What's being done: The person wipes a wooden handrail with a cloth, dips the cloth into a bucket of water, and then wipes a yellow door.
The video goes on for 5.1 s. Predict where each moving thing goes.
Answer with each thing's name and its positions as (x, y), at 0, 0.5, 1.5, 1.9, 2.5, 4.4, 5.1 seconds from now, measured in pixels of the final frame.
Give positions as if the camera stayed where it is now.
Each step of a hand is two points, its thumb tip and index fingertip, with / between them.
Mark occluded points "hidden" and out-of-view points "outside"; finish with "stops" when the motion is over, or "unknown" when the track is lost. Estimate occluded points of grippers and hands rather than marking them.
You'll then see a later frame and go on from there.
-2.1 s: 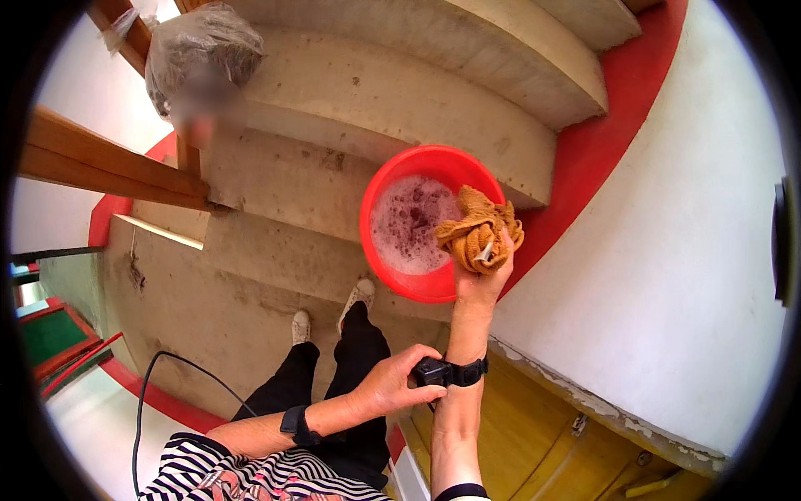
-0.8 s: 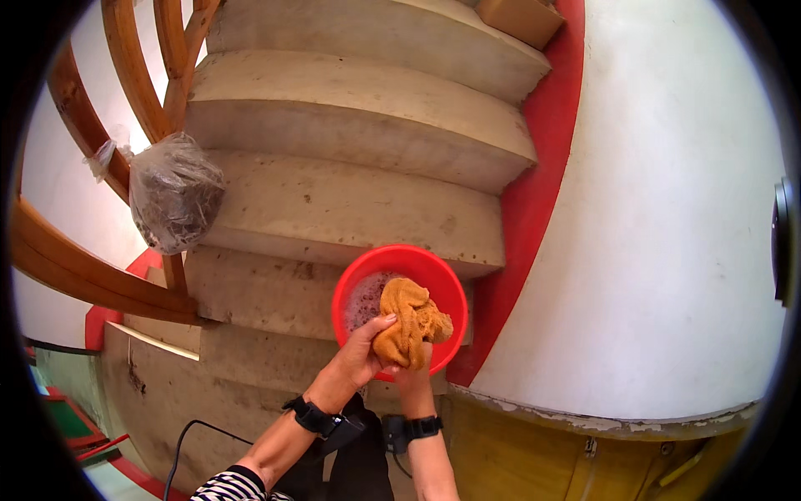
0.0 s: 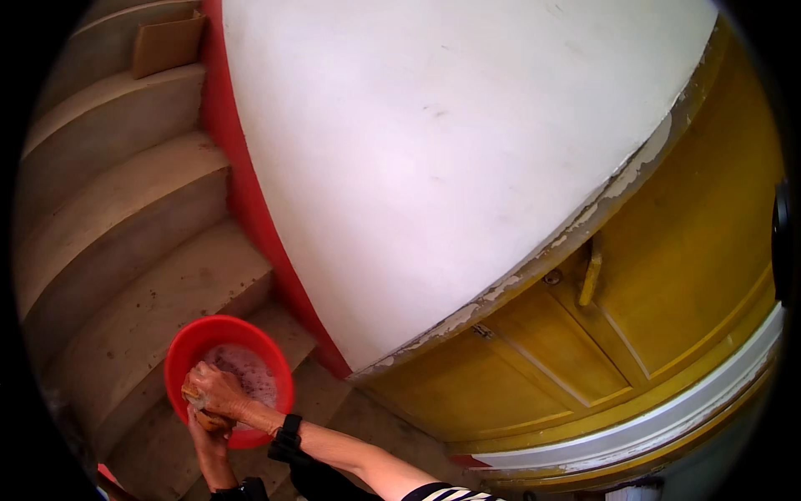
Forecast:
orange cloth: (203, 407) (211, 392) (216, 365) (205, 380) (214, 390) (341, 441) (493, 435)
left hand: (187, 402)/(203, 392) (179, 404)/(195, 386) (206, 342)/(201, 344) (179, 356)/(185, 357) (206, 376)/(197, 359) (316, 460)/(317, 443) (472, 472)/(473, 470)
right hand: (197, 396)/(196, 382) (210, 352)/(212, 343) (218, 345)/(200, 345) (200, 345)/(189, 346) (230, 359)/(206, 361) (414, 358)/(385, 354) (519, 395)/(500, 381)

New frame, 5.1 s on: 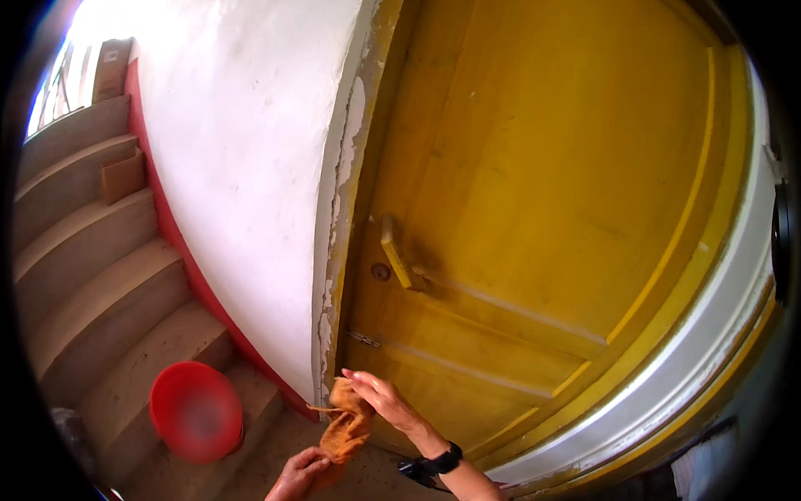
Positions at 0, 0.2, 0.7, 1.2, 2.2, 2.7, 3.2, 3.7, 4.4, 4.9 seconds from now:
orange cloth: (344, 423) (371, 442) (412, 330) (382, 236) (476, 309) (575, 342) (409, 287) (551, 345) (561, 357) (592, 362)
left hand: (332, 458)/(338, 459) (373, 425)/(379, 425) (338, 397)/(342, 384) (239, 380)/(251, 374) (285, 385)/(296, 385) (226, 390)/(234, 390) (269, 382)/(279, 379) (267, 387)/(275, 381) (255, 379)/(265, 375) (293, 371)/(301, 369)
right hand: (355, 383)/(346, 373) (402, 436)/(391, 418) (459, 310)/(442, 299) (372, 239)/(383, 227) (481, 319)/(486, 313) (569, 341)/(577, 338) (416, 284)/(413, 264) (557, 348)/(558, 332) (564, 361)/(572, 345) (601, 358)/(602, 348)

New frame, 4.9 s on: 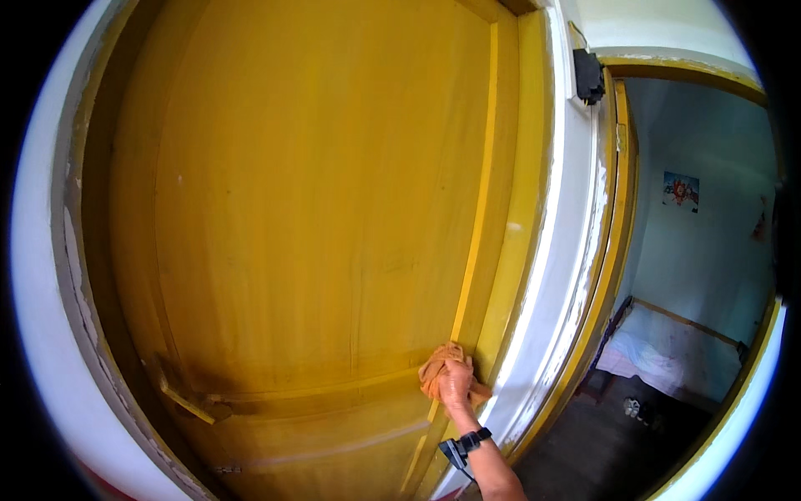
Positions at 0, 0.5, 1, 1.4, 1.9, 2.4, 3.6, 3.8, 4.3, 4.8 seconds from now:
orange cloth: (447, 372) (432, 217) (331, 379) (432, 369) (442, 373) (336, 385) (303, 464) (298, 464) (275, 465) (344, 462)
right hand: (453, 364)/(449, 355) (431, 210)/(443, 197) (314, 397)/(306, 386) (429, 379)/(433, 371) (449, 365)/(450, 361) (325, 388)/(324, 376) (299, 463)/(291, 463) (288, 463)/(283, 469) (269, 473)/(266, 475) (343, 455)/(333, 456)

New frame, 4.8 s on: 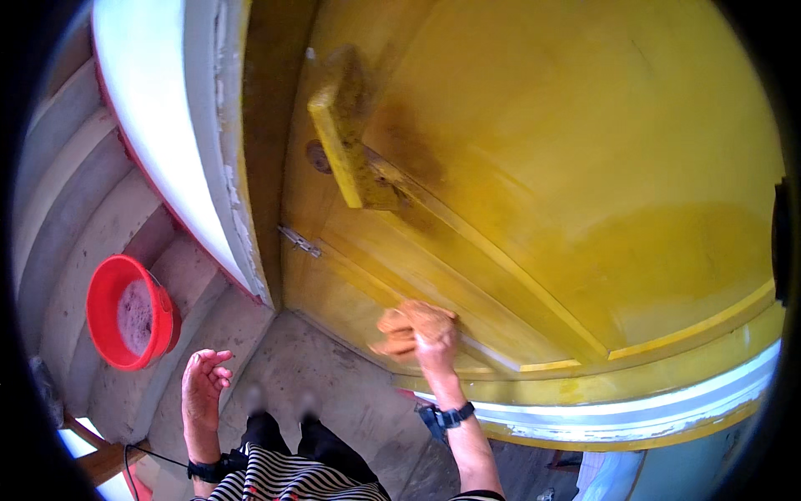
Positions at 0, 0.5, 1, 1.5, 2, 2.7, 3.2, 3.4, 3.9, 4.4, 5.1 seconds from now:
orange cloth: (413, 329) (503, 385) (424, 349) (523, 387) (459, 340) (432, 311) (535, 363) (593, 374) (592, 347) (489, 271) (752, 240)
left hand: (196, 354)/(212, 354) (216, 352)/(232, 352) (208, 332)/(225, 335) (195, 338)/(208, 346) (201, 377)/(215, 376) (165, 393)/(182, 386) (181, 301)/(199, 302) (195, 307)/(215, 307) (215, 302)/(236, 304) (239, 309)/(261, 305) unknown
right hand: (420, 323)/(411, 314) (506, 384)/(511, 376) (431, 351)/(448, 340) (540, 391)/(540, 387) (459, 326)/(462, 322) (443, 304)/(447, 290) (556, 364)/(557, 358) (584, 358)/(585, 356) (612, 347)/(616, 342) (463, 242)/(484, 212) unknown

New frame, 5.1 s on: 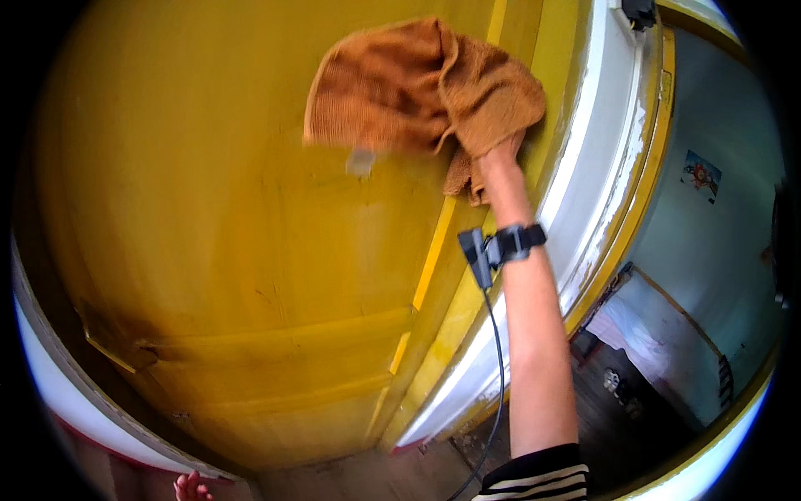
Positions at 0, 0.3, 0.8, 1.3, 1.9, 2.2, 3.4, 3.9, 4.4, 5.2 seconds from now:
orange cloth: (432, 100) (421, 303) (499, 262) (415, 377) (234, 366) (221, 345) (261, 377) (309, 433) (258, 429) (215, 366)
right hand: (446, 104)/(481, 73) (431, 282)/(451, 267) (467, 265)/(479, 243) (418, 373)/(419, 367) (251, 349)/(244, 338) (230, 339)/(229, 338) (275, 367)/(271, 365) (315, 417)/(315, 422) (265, 433)/(250, 419) (210, 380)/(209, 378)

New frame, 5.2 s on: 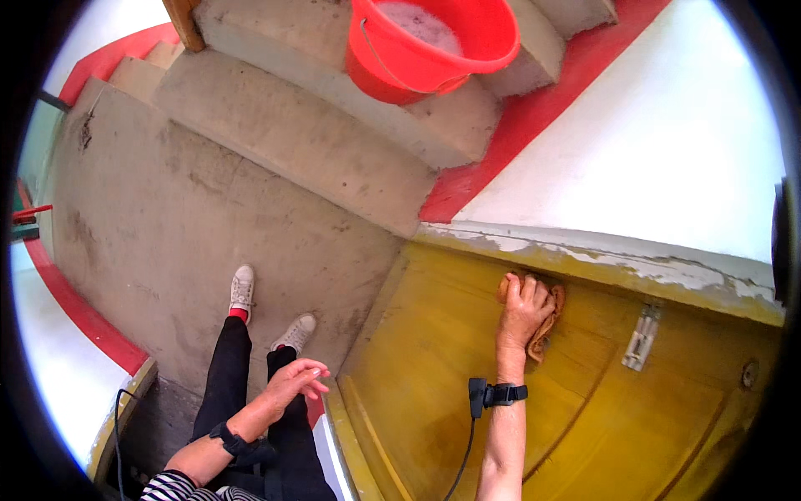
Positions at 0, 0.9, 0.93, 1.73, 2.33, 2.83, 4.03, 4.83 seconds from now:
orange cloth: (536, 311) (438, 275) (434, 274) (371, 343) (397, 256) (380, 288) (391, 295) (405, 250)
left hand: (316, 370)/(324, 370) (286, 302)/(294, 307) (286, 302)/(294, 307) (278, 284)/(286, 292) (279, 289)/(284, 295) (275, 288)/(282, 294) (266, 288)/(277, 296) (278, 291)/(286, 296)
right hand: (513, 284)/(516, 282) (421, 267)/(422, 260) (418, 266)/(419, 258) (362, 341)/(362, 332) (401, 258)/(402, 248) (382, 295)/(384, 286) (395, 303)/(397, 297) (409, 258)/(410, 251)

